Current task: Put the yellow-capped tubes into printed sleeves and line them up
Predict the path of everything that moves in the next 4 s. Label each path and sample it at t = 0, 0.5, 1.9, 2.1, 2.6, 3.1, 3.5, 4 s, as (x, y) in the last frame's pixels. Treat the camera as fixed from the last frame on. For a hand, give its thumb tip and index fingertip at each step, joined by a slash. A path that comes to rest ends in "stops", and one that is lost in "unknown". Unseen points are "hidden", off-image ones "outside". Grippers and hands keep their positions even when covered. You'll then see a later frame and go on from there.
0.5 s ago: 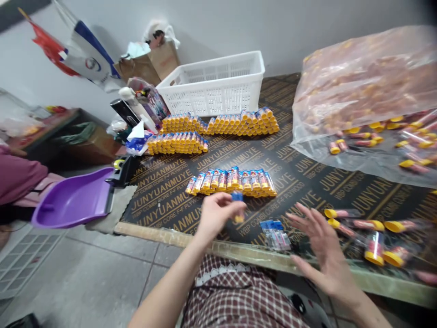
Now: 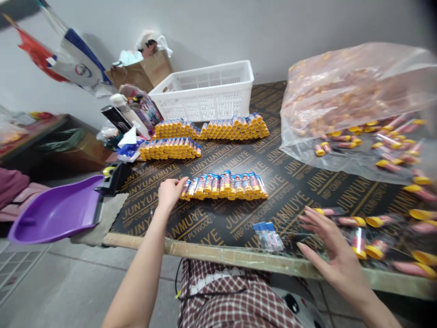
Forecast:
yellow-capped pink tube: (329, 226) (330, 225) (287, 233) (277, 237) (277, 247) (280, 255) (276, 250) (185, 188)
blue printed sleeve: hidden (268, 236) (256, 217) (261, 222) (272, 234) (276, 241) (270, 237) (187, 181)
yellow-capped pink tube: (326, 211) (326, 211) (326, 211) (326, 211) (326, 211) (326, 211) (326, 211) (320, 217)
left hand: (187, 179)/(182, 188) (257, 225)/(252, 222) (252, 209)/(250, 216) (254, 210)/(254, 215) (281, 237)/(278, 235) (288, 246)/(285, 244) (282, 242)/(279, 241) (189, 179)/(183, 179)
right hand: (300, 242)/(305, 214) (323, 224)/(325, 216) (296, 249)/(296, 240) (288, 251)/(285, 240) (286, 257)/(287, 223) (287, 269)/(283, 227) (278, 262)/(279, 220) (312, 223)/(309, 209)

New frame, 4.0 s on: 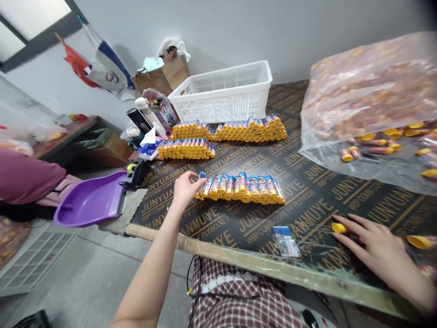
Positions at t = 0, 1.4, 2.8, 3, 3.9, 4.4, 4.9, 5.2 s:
yellow-capped pink tube: (346, 230) (348, 243) (300, 246) (304, 242) (289, 241) (298, 263) (300, 265) (288, 255)
blue printed sleeve: hidden (285, 243) (260, 221) (264, 220) (273, 224) (292, 247) (293, 249) (284, 240)
left hand: (204, 179)/(199, 180) (277, 234)/(276, 235) (256, 214)/(251, 214) (265, 221)/(254, 212) (273, 217)/(268, 217) (304, 255)/(297, 248) (305, 256)/(297, 250) (292, 243)/(281, 236)
right hand: (337, 235)/(333, 219) (334, 242)/(336, 230) (301, 251)/(296, 244) (309, 252)/(306, 242) (307, 261)/(294, 245) (303, 277)/(297, 232) (303, 280)/(298, 233) (297, 271)/(305, 226)

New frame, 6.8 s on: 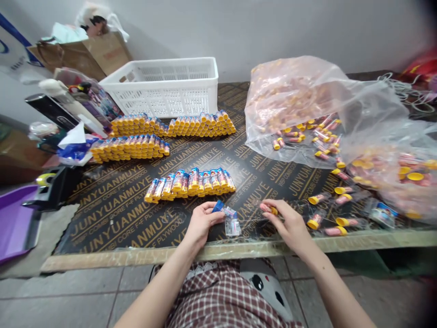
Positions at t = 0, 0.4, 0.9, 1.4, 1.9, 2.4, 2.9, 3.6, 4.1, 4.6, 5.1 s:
yellow-capped pink tube: (268, 210) (260, 221) (243, 226) (238, 232) (242, 241) (236, 239) (155, 188) hidden hidden hidden hidden
blue printed sleeve: (223, 209) (222, 210) (227, 214) (233, 220) (238, 228) (232, 225) (157, 181) hidden hidden hidden hidden
yellow-capped pink tube: (297, 227) (297, 227) (297, 227) (297, 227) (297, 227) (297, 227) (296, 226) (296, 225) (293, 218) (266, 217) (248, 220)
blue printed sleeve: hidden hidden hidden hidden hidden hidden hidden (231, 224) (230, 223) (224, 208) (224, 209)
left hand: (228, 212)/(220, 208) (220, 203)/(219, 207) (228, 207)/(224, 210) (239, 219)/(238, 217) (247, 228)/(245, 225) (242, 225)/(237, 224) (164, 175)/(157, 181) (229, 216)/(226, 215) (227, 219)/(224, 220) (225, 210)/(220, 208) (218, 202)/(217, 207)
right hand: (266, 213)/(263, 205) (255, 224)/(256, 216) (244, 230)/(243, 220) (247, 240)/(246, 212) (250, 253)/(241, 215) (245, 248)/(245, 209) (265, 225)/(268, 202) (296, 212)/(296, 204) (286, 216)/(282, 202) (266, 223)/(264, 211) (255, 232)/(252, 221)

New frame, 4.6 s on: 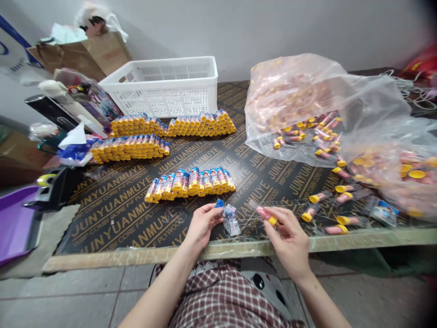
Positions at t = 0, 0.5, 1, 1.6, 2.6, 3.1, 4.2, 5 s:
yellow-capped pink tube: (266, 216) (249, 219) (236, 226) (245, 240) (239, 238) (165, 184) hidden hidden
blue printed sleeve: (224, 208) (225, 209) (224, 210) (241, 227) (237, 226) (167, 177) hidden hidden
yellow-capped pink tube: (318, 197) (318, 197) (318, 197) (318, 197) (318, 197) hidden (278, 210) (249, 217)
blue printed sleeve: hidden hidden hidden hidden hidden hidden (231, 223) (224, 209)
left hand: (226, 210)/(221, 207) (218, 201)/(217, 207) (232, 210)/(229, 209) (249, 231)/(248, 234) (241, 227)/(238, 229) (171, 175)/(165, 174) (226, 218)/(225, 220) (223, 205)/(219, 205)
right hand: (267, 222)/(265, 210) (256, 231)/(252, 220) (246, 237)/(240, 223) (253, 250)/(242, 213) (251, 241)/(254, 202) unknown

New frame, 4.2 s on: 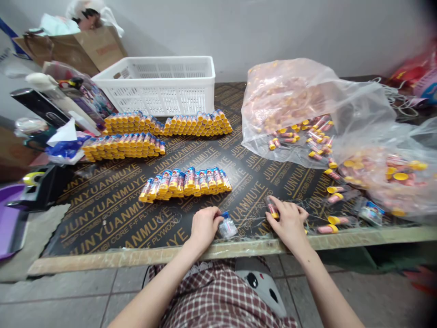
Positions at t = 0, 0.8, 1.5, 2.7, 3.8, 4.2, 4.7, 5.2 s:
yellow-capped pink tube: (272, 210) (244, 217) (230, 225) (238, 243) hidden hidden hidden hidden
blue printed sleeve: (227, 223) (219, 209) (220, 214) (235, 230) hidden hidden hidden hidden
yellow-capped pink tube: (303, 214) (303, 214) (303, 214) (303, 214) (301, 225) (300, 228) (270, 215) (256, 215)
left hand: (221, 218)/(221, 220) (218, 205)/(215, 205) (221, 207)/(218, 207) (242, 233)/(237, 229) (197, 193)/(195, 196) (221, 218)/(219, 220) (223, 220)/(222, 222) (219, 220)/(218, 222)
right hand: (269, 210)/(270, 198) (253, 231)/(248, 219) (246, 237)/(234, 225) (243, 254)/(241, 215) (287, 214)/(288, 201) (290, 224)/(293, 221) (265, 216)/(266, 210) (258, 220)/(252, 212)

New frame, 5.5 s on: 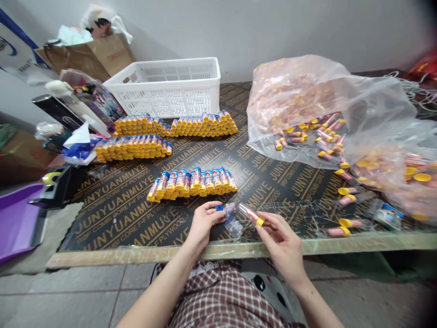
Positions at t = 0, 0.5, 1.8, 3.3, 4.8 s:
yellow-capped pink tube: (251, 215) (251, 216) (241, 242) hidden hidden
blue printed sleeve: (226, 210) (224, 208) (238, 229) hidden hidden
row of sleeved tubes: (192, 183) (192, 183) (192, 183) (192, 183) (198, 173)
left hand: (228, 211)/(221, 206) (220, 202)/(219, 207) (247, 231)/(242, 228) (138, 178)/(145, 177) (180, 187)/(165, 173)
right hand: (260, 227)/(257, 216) (260, 231)/(257, 220) (249, 254)/(242, 216) unknown

